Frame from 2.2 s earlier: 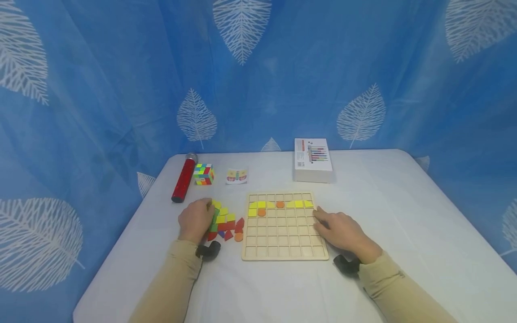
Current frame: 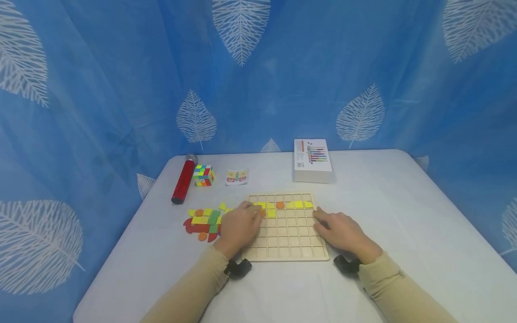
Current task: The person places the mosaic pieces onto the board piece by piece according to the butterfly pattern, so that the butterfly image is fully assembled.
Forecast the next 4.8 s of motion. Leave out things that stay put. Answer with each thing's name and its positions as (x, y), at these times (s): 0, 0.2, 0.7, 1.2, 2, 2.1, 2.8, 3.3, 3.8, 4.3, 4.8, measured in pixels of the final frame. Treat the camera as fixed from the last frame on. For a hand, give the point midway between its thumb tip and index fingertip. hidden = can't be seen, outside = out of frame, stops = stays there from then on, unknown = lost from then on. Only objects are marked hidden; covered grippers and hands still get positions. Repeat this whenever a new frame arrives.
green square mosaic piece: (215, 214) (216, 213) (219, 209) (268, 210) (280, 213) stops
yellow square mosaic piece: (231, 215) (231, 215) (231, 215) (231, 215) (231, 215) (231, 215) (231, 215) (232, 212) (249, 204) (290, 208) (293, 213)
left hand: (261, 211) (228, 213) (221, 212) (272, 211) (285, 225) (286, 223) (235, 212) (232, 216) (251, 205) (292, 209) (290, 223)

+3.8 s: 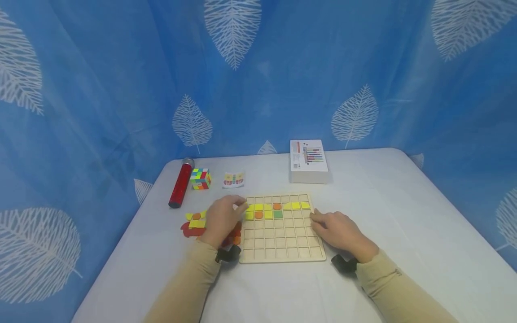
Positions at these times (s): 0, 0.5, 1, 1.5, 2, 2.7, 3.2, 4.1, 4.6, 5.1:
yellow square mosaic piece: (245, 205) (286, 209) (289, 214) stops
orange round mosaic piece: (196, 216) (196, 216) (196, 216) (197, 216) (197, 216) (266, 207) (296, 212) stops
left hand: (248, 207) (288, 210) (287, 224) (234, 201) (198, 220) (265, 209) (296, 213) (295, 225) (270, 201) (208, 216)

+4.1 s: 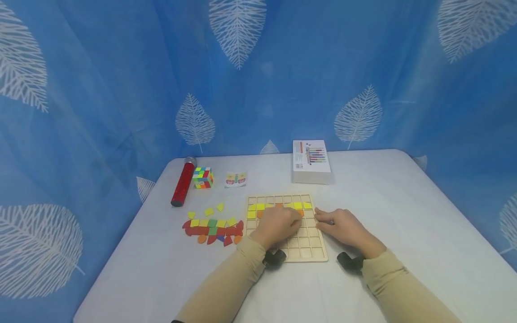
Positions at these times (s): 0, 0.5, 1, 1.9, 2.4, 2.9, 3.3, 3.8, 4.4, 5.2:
yellow square mosaic piece: (209, 212) (209, 212) (210, 210) (276, 206) (310, 212) stops
yellow quarter-circle mosaic piece: (220, 207) (220, 207) (220, 207) (220, 207) (220, 207) (220, 207) (220, 207) (220, 207) (223, 206) (252, 220)
left hand: (298, 225) (272, 200) (210, 215) (277, 203) (312, 209) (311, 212) (257, 211) (219, 207) (226, 207) (252, 226)

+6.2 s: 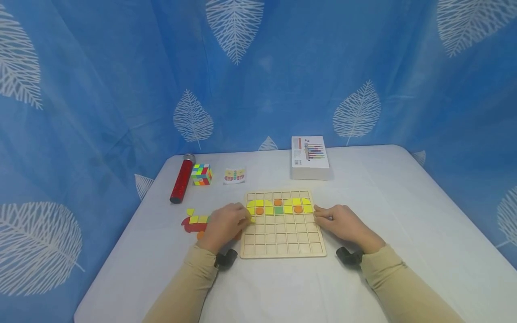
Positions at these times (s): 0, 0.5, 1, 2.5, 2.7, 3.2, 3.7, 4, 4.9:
yellow square mosaic piece: (221, 220) (221, 220) (221, 220) hidden (259, 219) stops
yellow square mosaic piece: (230, 219) (230, 219) (230, 219) (230, 219) (230, 219) (222, 219) (257, 217) (273, 218) (270, 219)
left hand: (251, 223) (248, 224) (220, 206) unknown

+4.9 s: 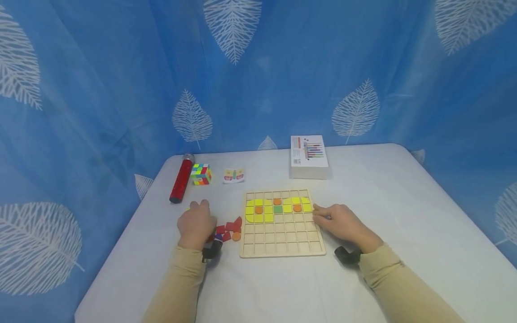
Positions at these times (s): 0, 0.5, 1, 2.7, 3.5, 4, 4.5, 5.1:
green square mosaic piece: (214, 216) (215, 214) (252, 208) (279, 217) stops
yellow square mosaic piece: hidden hidden hidden hidden (195, 217) (195, 218) (221, 195) (285, 211)
left hand: (216, 219) (217, 220) (254, 210) (191, 210) (199, 220) (197, 223) (223, 202) (287, 210)

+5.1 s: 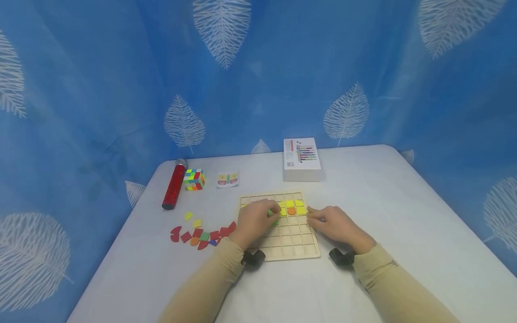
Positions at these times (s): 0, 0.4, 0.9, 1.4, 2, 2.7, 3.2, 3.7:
yellow square mosaic piece: (197, 223) (197, 223) (197, 223) hidden hidden (293, 219) stops
left hand: (280, 213) (289, 223) (282, 226) (202, 226) (217, 214) (297, 220) (298, 221) (243, 197)

